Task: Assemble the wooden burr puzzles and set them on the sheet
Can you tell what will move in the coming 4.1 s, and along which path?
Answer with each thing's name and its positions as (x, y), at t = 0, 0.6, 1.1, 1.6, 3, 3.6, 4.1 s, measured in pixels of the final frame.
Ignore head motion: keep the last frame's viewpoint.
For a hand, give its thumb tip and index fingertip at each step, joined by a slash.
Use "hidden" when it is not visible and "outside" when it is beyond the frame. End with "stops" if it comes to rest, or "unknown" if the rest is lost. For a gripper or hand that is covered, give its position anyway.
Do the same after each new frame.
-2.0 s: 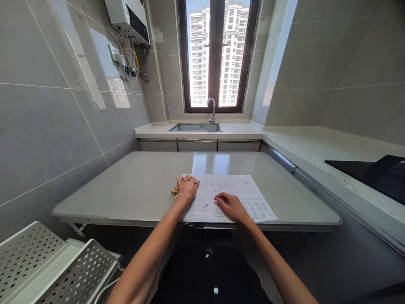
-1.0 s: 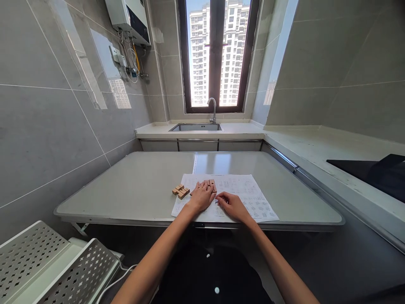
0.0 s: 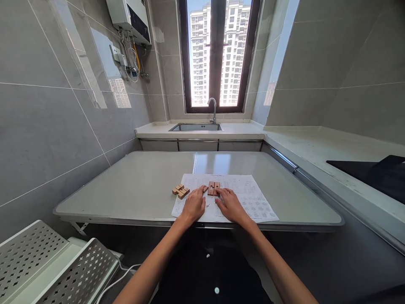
dark flat wooden puzzle piece: (216, 192) (225, 193) (225, 192) (225, 191) (217, 185) (214, 186) (211, 188)
left hand: (204, 198)/(206, 186) (206, 197)/(205, 189) (206, 196)/(202, 196) (205, 191)/(205, 197) (207, 193)/(207, 200) stops
right hand: (217, 199)/(215, 191) (227, 197)/(226, 191) (228, 196)/(228, 193) (228, 196)/(230, 193) (222, 194)/(217, 183) (220, 197)/(216, 183) (218, 200)/(212, 186)

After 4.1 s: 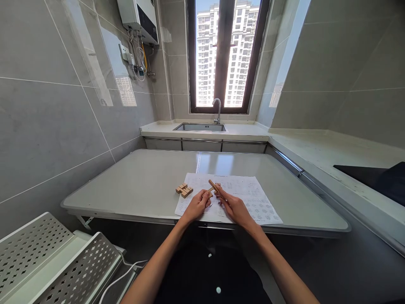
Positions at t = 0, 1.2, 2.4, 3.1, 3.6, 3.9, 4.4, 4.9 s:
dark notched wooden puzzle piece: (219, 190) (219, 190) (219, 190) (219, 190) (221, 196) (221, 197) (222, 200) (227, 194)
right hand: (222, 200)/(216, 185) (220, 202)/(215, 194) (220, 202)/(218, 194) (219, 202)/(217, 194) (218, 202)/(220, 189) (217, 204)/(218, 189) (217, 207)/(218, 190) (224, 194)/(223, 186)

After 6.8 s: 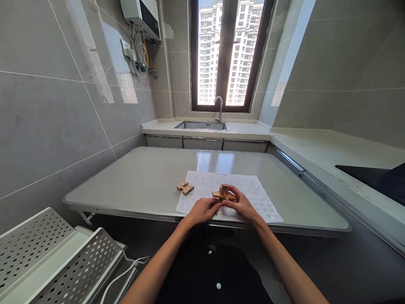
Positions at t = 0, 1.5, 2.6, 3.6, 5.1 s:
dark slotted wooden puzzle piece: (222, 193) hidden (248, 179) stops
dark flat wooden puzzle piece: (220, 195) hidden (249, 180) stops
dark notched wooden puzzle piece: (227, 195) hidden (247, 181) stops
light notched wooden puzzle bar: (182, 186) (182, 186) hidden (207, 200) (196, 191)
light notched wooden puzzle bar: (188, 189) (188, 189) (190, 190) (215, 200) (220, 195)
light notched wooden puzzle bar: (185, 187) (185, 187) hidden (211, 200) (208, 205)
left hand: (223, 203)/(222, 211) (217, 204)/(222, 206) (194, 189)/(188, 180) (218, 211)/(214, 191) (200, 195)/(198, 188)

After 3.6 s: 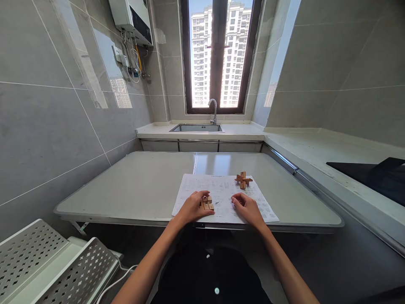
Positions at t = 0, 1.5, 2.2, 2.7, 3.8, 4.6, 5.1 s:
light notched wooden puzzle bar: (202, 203) (191, 195) (183, 196) (184, 201) (187, 195) (191, 197) (192, 198)
light notched wooden puzzle bar: (211, 203) (215, 198) (196, 196) (188, 197) stops
left hand: (214, 214)/(210, 194) (196, 199)/(194, 191) (178, 186)/(188, 200) (183, 188)/(190, 205) (182, 189)/(195, 193) (199, 208)/(195, 190) (200, 209)/(195, 192)
right hand: (232, 198)/(232, 201) (215, 202)/(216, 200) (201, 198)/(199, 194) (190, 196)/(190, 194) (193, 189)/(193, 190) (195, 190)/(195, 196) (195, 190)/(197, 200)

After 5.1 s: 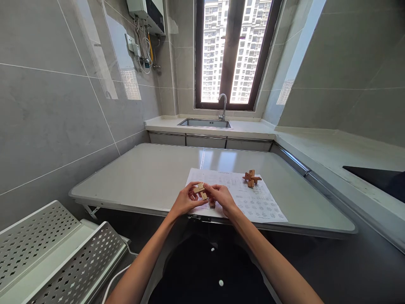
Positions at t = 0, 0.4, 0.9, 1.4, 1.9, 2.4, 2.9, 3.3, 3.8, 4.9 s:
light notched wooden puzzle bar: (212, 203) (212, 203) (213, 196) (211, 194) (209, 195) stops
left hand: (208, 202)/(203, 185) (206, 198)/(200, 184) (206, 199)/(201, 185) (209, 205)/(205, 189) (209, 205)/(207, 189) (200, 187)/(204, 189) (199, 187)/(201, 190) (208, 197)/(206, 191) (213, 209)/(211, 192) (209, 208)/(210, 188)
right hand: (204, 183)/(204, 193) (210, 189)/(213, 190) (215, 201)/(214, 199) (212, 195)/(210, 192) (212, 196)/(208, 192) (208, 196)/(206, 193) (205, 197)/(203, 194) (208, 196)/(206, 193) (208, 198)/(205, 194) (211, 193)/(210, 201)

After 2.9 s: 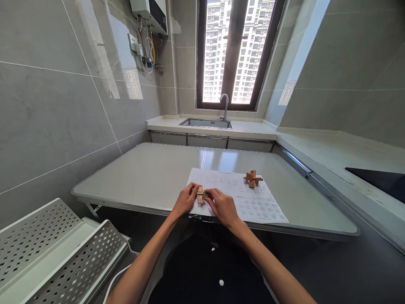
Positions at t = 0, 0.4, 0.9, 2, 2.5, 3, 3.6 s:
light notched wooden puzzle bar: (201, 197) (202, 194) (204, 197) (205, 195) (221, 191) (262, 188) (264, 187)
light notched wooden puzzle bar: (201, 192) (201, 193) (203, 195) (204, 195) (219, 191) (262, 186) (263, 187)
light notched wooden puzzle bar: (204, 195) (206, 194) (206, 196) (207, 195) (222, 192) (264, 189) (265, 188)
left hand: (200, 186)/(202, 190) (209, 197)/(207, 190) (214, 209)/(212, 192) (210, 208)/(211, 187) (209, 204)/(208, 184) (207, 198)/(208, 192) (206, 195)/(207, 192)
right hand: (206, 197)/(204, 194) (209, 196)/(207, 193) (209, 198)/(206, 194) (212, 193)/(211, 200) (227, 189)/(226, 194) (266, 190)/(268, 192) (270, 190)/(271, 194)

